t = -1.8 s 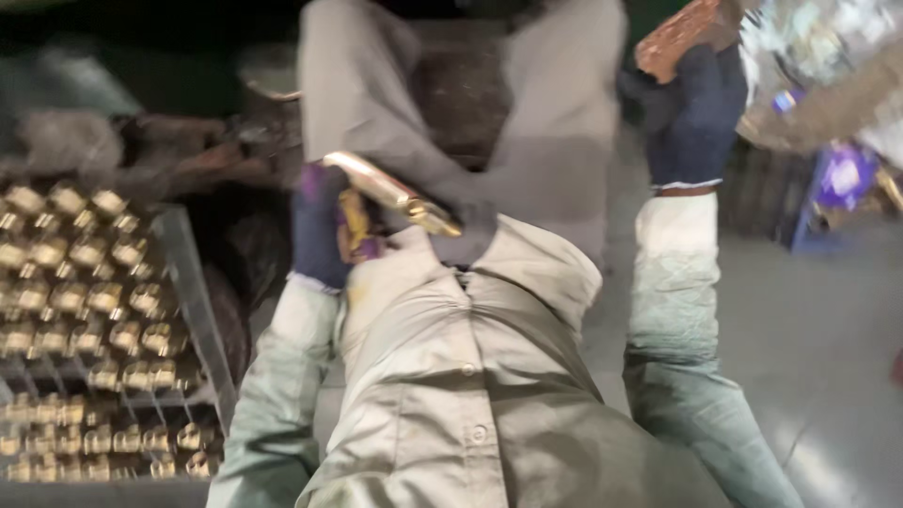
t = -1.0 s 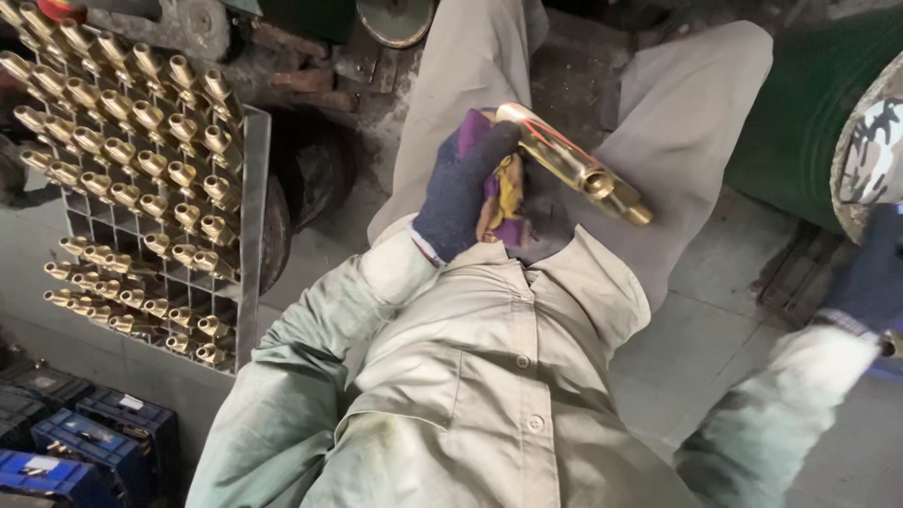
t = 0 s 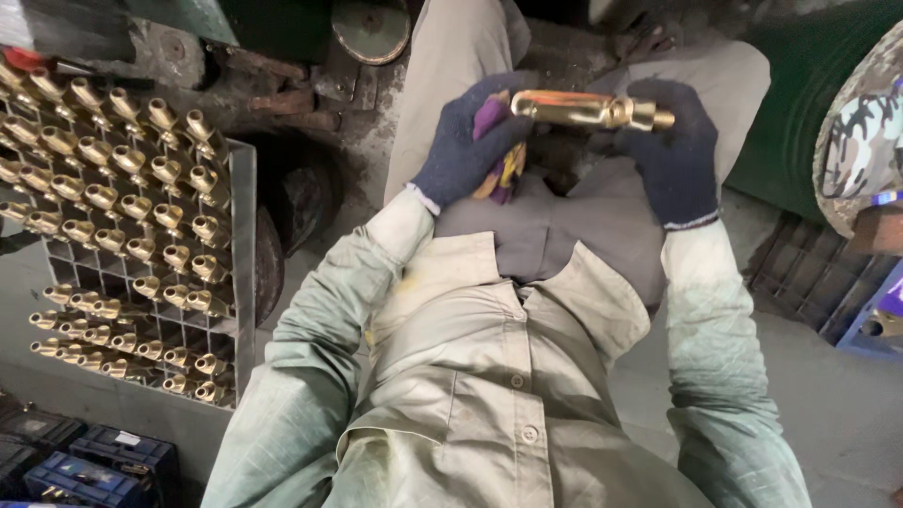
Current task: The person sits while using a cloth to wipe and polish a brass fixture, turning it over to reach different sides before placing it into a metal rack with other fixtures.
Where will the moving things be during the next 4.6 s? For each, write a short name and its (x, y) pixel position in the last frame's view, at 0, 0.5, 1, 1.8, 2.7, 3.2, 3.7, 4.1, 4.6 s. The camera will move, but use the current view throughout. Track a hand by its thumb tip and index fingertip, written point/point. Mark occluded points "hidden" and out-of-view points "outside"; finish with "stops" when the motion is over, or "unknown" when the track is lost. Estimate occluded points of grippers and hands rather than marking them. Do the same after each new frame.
brass faucet fixture: (590, 110) (593, 56) (594, 50) (600, 49) (604, 47) (605, 46) (615, 233) (598, 236) (600, 238)
purple and yellow cloth: (502, 152) (516, 103) (519, 98) (526, 91) (529, 79) (534, 74) (569, 203) (551, 203) (548, 204)
left hand: (525, 125)/(530, 88) (537, 59)/(542, 37) (537, 54)/(539, 48) (544, 43)/(553, 29) (545, 34)/(545, 42) (549, 17)/(556, 41) (601, 161)/(629, 135) (589, 156)/(601, 148) (584, 165)/(602, 156)
right hand: (622, 133)/(639, 95) (630, 78)/(630, 53) (631, 69)/(634, 45) (634, 66)/(637, 41) (630, 66)/(631, 49) (628, 67)/(640, 47) (557, 289)/(650, 247) (539, 302)/(631, 247) (540, 307)/(620, 241)

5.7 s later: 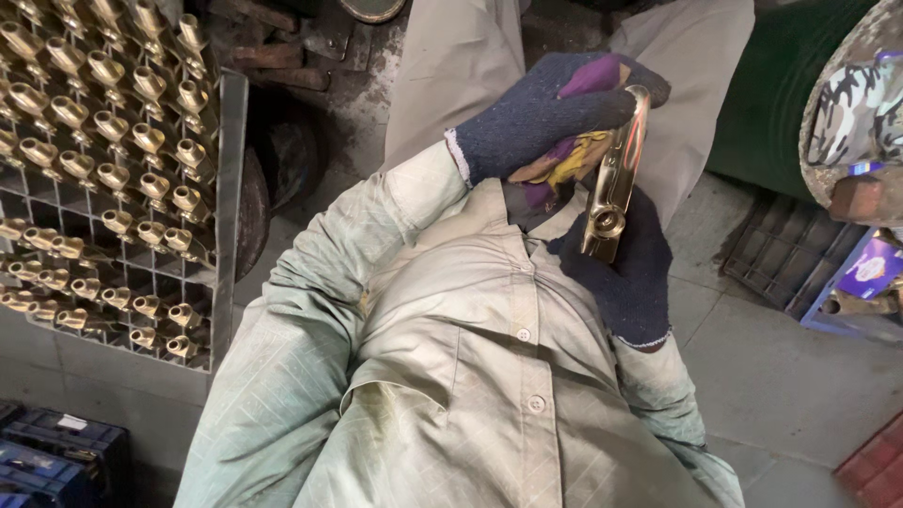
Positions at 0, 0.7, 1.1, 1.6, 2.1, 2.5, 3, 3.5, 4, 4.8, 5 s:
brass faucet fixture: (617, 176) (607, 183) (595, 175) (611, 28) (614, 20) (606, 8) (613, 20) (619, 17) (626, 62) (587, 188) (594, 156)
purple and yellow cloth: (573, 144) (554, 181) (543, 183) (576, 50) (583, 38) (581, 32) (584, 40) (588, 36) (576, 83) (531, 194) (535, 171)
left hand: (618, 109)/(637, 97) (582, 150)/(605, 133) (562, 136)/(576, 132) outside/(616, 7) outside outside outside outside (595, 40)/(612, 52) (551, 162)/(577, 143) (558, 123)/(578, 123)
right hand: (565, 249)/(602, 180) (548, 258)/(594, 186) (555, 241)/(574, 191) (594, 43)/(589, 54) (584, 55)/(590, 50) (572, 58)/(583, 50) (577, 65)/(588, 49) (611, 34)/(607, 47) (595, 100)/(591, 97) (522, 276)/(553, 187) (539, 234)/(543, 165)

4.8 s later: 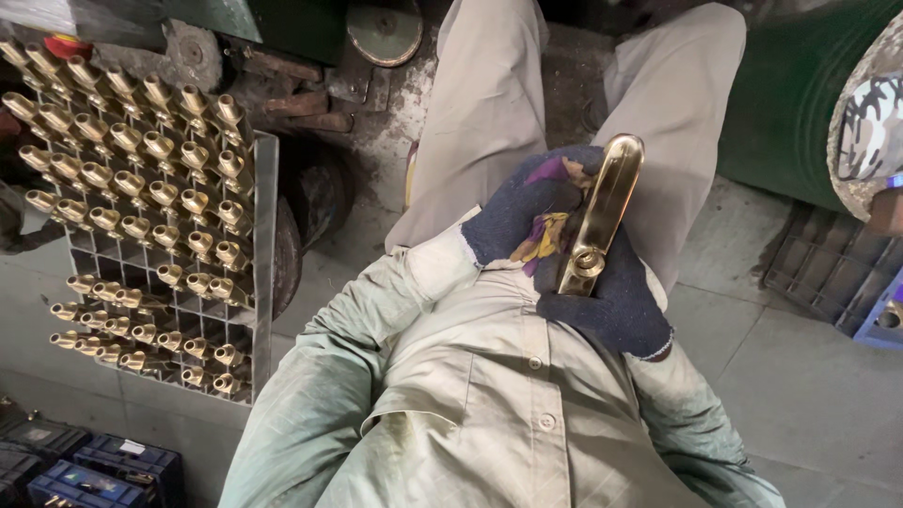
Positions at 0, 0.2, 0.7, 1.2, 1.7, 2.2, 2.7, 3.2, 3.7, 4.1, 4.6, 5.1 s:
brass faucet fixture: (602, 216) (607, 184) (618, 52) (621, 54) (614, 56) (613, 36) (597, 105) (596, 187) (593, 200) (593, 203) (597, 93) (610, 39)
purple and yellow cloth: (547, 223) (550, 199) (575, 73) (581, 67) (579, 72) (585, 59) (553, 137) (543, 207) (542, 219) (543, 222) (558, 121) (572, 69)
left hand: (565, 191)/(590, 170) (570, 152)/(590, 150) (591, 25)/(613, 39) (588, 14)/(621, 23) (582, 16)/(620, 26) (584, 7)/(621, 14) (565, 91)/(583, 70) (559, 174)/(586, 136) (557, 184)/(585, 150) (560, 192)/(578, 169) (573, 87)/(579, 68) (571, 8)/(593, 33)
right hand: (543, 307)/(567, 218) (557, 266)/(557, 198) (578, 103)/(582, 92) (568, 114)/(571, 93) (572, 110)/(578, 95) (573, 97)/(583, 81) (569, 195)/(567, 127) (557, 285)/(567, 190) (556, 296)/(560, 208) (554, 294)/(559, 213) (579, 146)/(576, 142) (569, 101)/(585, 87)

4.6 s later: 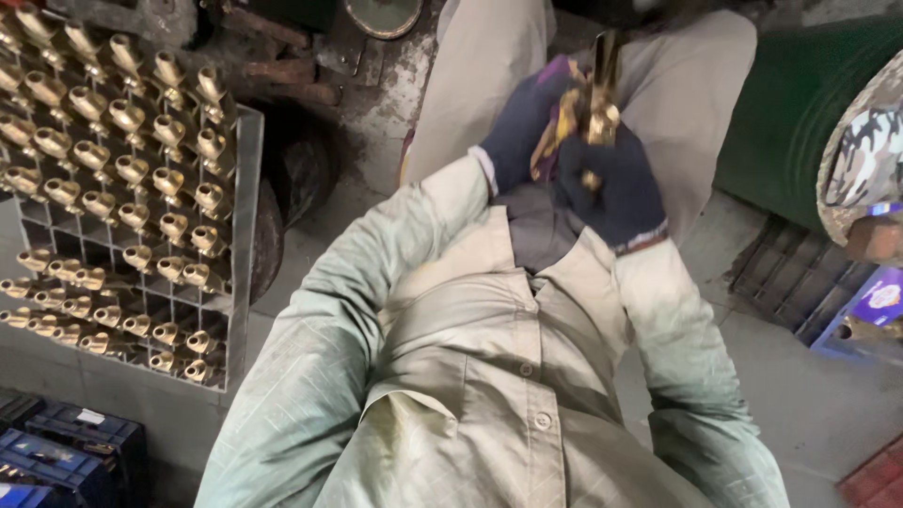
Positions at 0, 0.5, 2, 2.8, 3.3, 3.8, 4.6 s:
brass faucet fixture: (602, 102) (619, 43) (649, 146) (618, 217) (622, 204) (654, 69) (635, 59)
purple and yellow cloth: (559, 124) (576, 68) (590, 170) (555, 232) (559, 219) (611, 92) (608, 84)
left hand: (578, 91)/(585, 72) (581, 4)/(600, 33) (610, 128)/(631, 134) (580, 198)/(606, 161) (587, 181)/(614, 156) (634, 42)/(662, 60) (616, 22)/(658, 40)
right hand: (581, 157)/(578, 151) (571, 103)/(589, 91) (589, 200)/(601, 174) (553, 309)/(577, 228) (560, 287)/(582, 221) (624, 116)/(623, 112) (610, 109)/(608, 95)

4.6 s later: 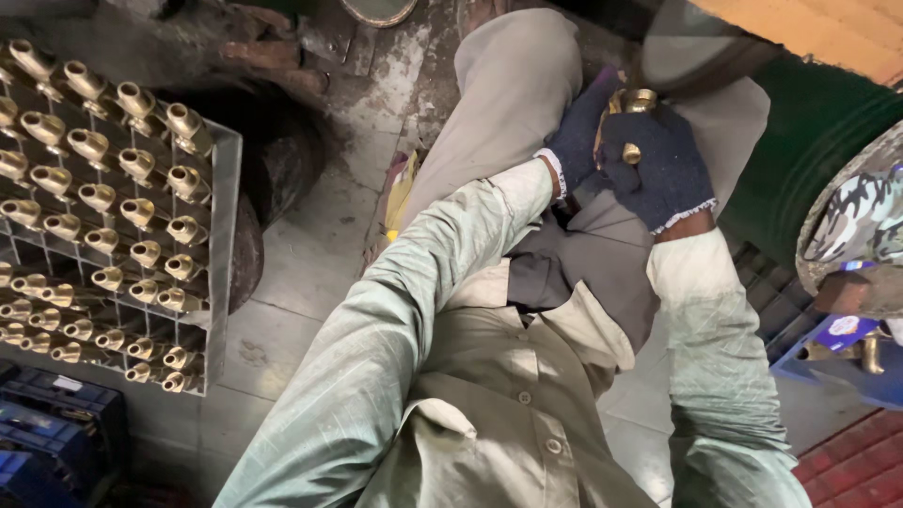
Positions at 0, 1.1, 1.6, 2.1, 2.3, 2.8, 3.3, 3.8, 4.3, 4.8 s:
brass faucet fixture: (636, 103) (535, 269) (514, 276) (564, 301) (589, 304) (639, 162) (660, 108) (662, 109) (655, 111) (649, 109)
purple and yellow cloth: (607, 120) (463, 285) (443, 300) (464, 310) (480, 307) (540, 185) (565, 136) (571, 140) (563, 135) (564, 134)
left hand: (622, 56)/(663, 81) (486, 260)/(495, 234) (458, 273)/(467, 250) (493, 302)/(503, 246) (514, 301)/(531, 252) (574, 164)/(576, 145) (598, 105)/(583, 112) (599, 103)/(585, 111) (591, 100)/(581, 103) (592, 93)/(577, 101)
right hand: (606, 156)/(605, 141) (560, 353)/(537, 258) (530, 327)/(538, 264) (582, 335)/(590, 287) (600, 340)/(635, 294) (665, 189)/(669, 160) (688, 130)/(692, 112) (686, 126)/(691, 114) (685, 121)/(688, 113) (684, 122)/(680, 118)

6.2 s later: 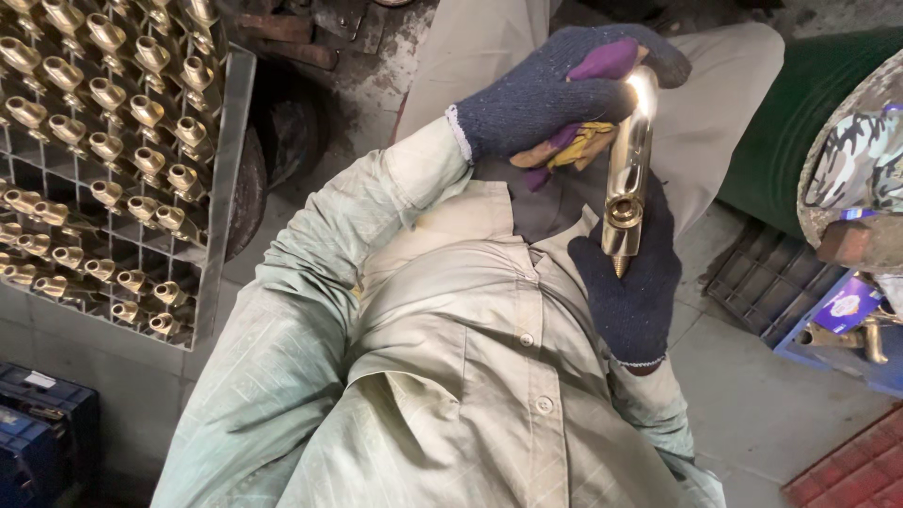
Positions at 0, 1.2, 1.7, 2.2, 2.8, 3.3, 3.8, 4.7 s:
brass faucet fixture: (629, 167) (632, 176) (643, 168) (670, 49) (633, 145) (665, 36) (604, 158) (630, 146)
purple and yellow cloth: (576, 134) (539, 185) (551, 187) (664, 117) (648, 28) (657, 104) outside (539, 112)
left hand: (622, 103)/(665, 69) (576, 156)/(599, 122) (566, 177)/(581, 116) (685, 103)/(668, 51) (655, 62)/(637, 13) (689, 71)/(665, 23) outside (556, 81)/(567, 51)
right hand: (576, 245)/(642, 174) (643, 239)/(601, 226) (605, 256)/(606, 187) (570, 201)/(618, 140) (588, 202)/(594, 156) (583, 181)/(603, 136) (561, 187)/(583, 145) (615, 245)/(607, 210)

